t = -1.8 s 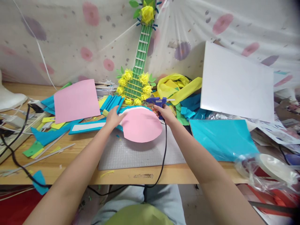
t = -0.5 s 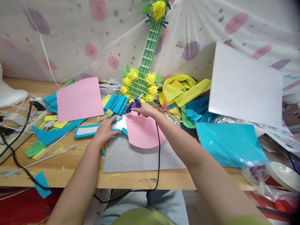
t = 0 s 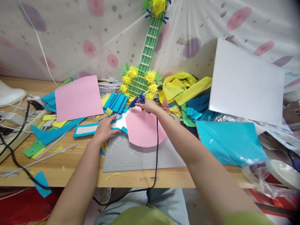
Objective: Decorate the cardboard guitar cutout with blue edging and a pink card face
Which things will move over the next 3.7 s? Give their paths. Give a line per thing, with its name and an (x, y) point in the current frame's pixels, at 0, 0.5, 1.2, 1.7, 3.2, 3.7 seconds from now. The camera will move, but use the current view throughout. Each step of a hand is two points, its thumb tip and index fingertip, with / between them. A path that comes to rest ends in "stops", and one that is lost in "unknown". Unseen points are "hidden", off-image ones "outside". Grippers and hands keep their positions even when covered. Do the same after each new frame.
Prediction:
dark blue hot glue gun: (138, 101) (146, 98) (160, 98) (161, 99) (173, 104) (170, 105)
pink oval card: (145, 128) (145, 128) (145, 128) (145, 128) (149, 127) (145, 120)
left hand: (121, 130)/(117, 115) (121, 130)/(118, 115) (121, 130)/(118, 115) (121, 130)/(117, 115) (142, 128)/(137, 109) (136, 118)/(134, 111)
right hand: (135, 105)/(141, 108) (142, 102)/(147, 105) (157, 102)/(161, 104) (158, 102)/(161, 105) (169, 107)/(171, 111) (166, 108)/(168, 113)

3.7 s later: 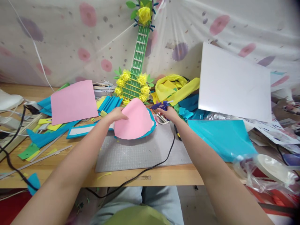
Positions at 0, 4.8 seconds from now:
dark blue hot glue gun: (161, 106) (132, 122)
pink oval card: (134, 120) (89, 114)
left hand: (128, 119)/(127, 113) (85, 120)/(87, 116)
right hand: (158, 109)/(161, 113) (131, 128)/(139, 129)

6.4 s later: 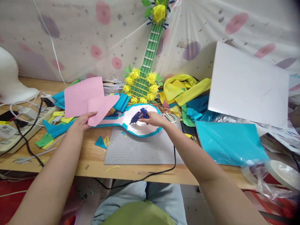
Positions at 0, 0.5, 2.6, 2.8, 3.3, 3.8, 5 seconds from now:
dark blue hot glue gun: (140, 116) (162, 104) (157, 110) (158, 110) (139, 108) (178, 102) (184, 117)
right hand: (138, 120)/(142, 120) (160, 108)/(165, 108) (158, 116)/(164, 117) (159, 116)/(164, 118) (139, 113)/(144, 114) (173, 107)/(175, 110) (177, 120)/(180, 120)

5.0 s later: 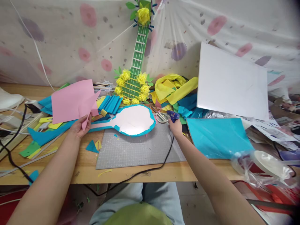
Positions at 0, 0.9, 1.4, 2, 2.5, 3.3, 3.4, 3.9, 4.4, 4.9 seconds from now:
pink oval card: (89, 108) (103, 107) (131, 109) (133, 109) (133, 110) (134, 116) (134, 118) stops
left hand: (87, 117)/(89, 112) (101, 114)/(101, 108) (113, 107)/(110, 103) (115, 107)/(109, 98) (115, 109)/(116, 99) (121, 113)/(120, 104) (120, 115)/(121, 106) (118, 117)/(119, 107) (114, 116)/(115, 112) (116, 117)/(116, 114)
right hand: (169, 119)/(172, 119) (167, 105)/(170, 103) (143, 108)/(145, 104) (145, 114)/(146, 107) (149, 113)/(151, 114) (152, 115)/(155, 117) (151, 117)/(155, 119) stops

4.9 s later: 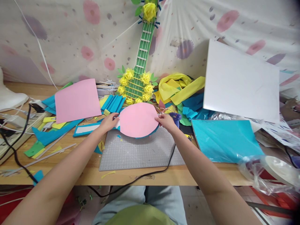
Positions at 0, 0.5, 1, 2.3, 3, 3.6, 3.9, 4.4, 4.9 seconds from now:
pink oval card: (138, 120) (139, 120) (143, 116) (153, 93) (138, 104) (138, 114) (138, 119) stops
left hand: (119, 118)/(119, 114) (121, 119)/(119, 114) (119, 119)/(118, 114) (142, 83)/(140, 84) (124, 104)/(123, 103) (123, 113)/(119, 113) (122, 117)/(117, 119) stops
right hand: (155, 119)/(158, 121) (155, 118)/(158, 121) (160, 109)/(163, 111) (158, 59)/(161, 55) (155, 117)/(158, 121) (158, 117)/(162, 119) (157, 121)/(162, 123) stops

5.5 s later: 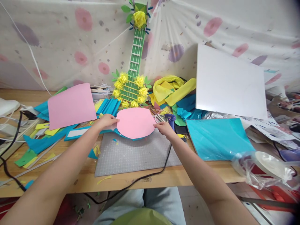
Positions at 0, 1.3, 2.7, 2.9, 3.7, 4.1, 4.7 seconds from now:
left hand: (119, 121)/(115, 124) (118, 121)/(114, 124) (118, 122)/(114, 125) (119, 123)/(114, 125) (143, 132)/(141, 122) (142, 133)/(140, 122) unknown
right hand: (153, 125)/(157, 128) (153, 125)/(156, 128) (150, 120)/(151, 123) (150, 122)/(153, 125) (157, 119)/(155, 123) (149, 119)/(152, 121) (150, 120)/(152, 122)

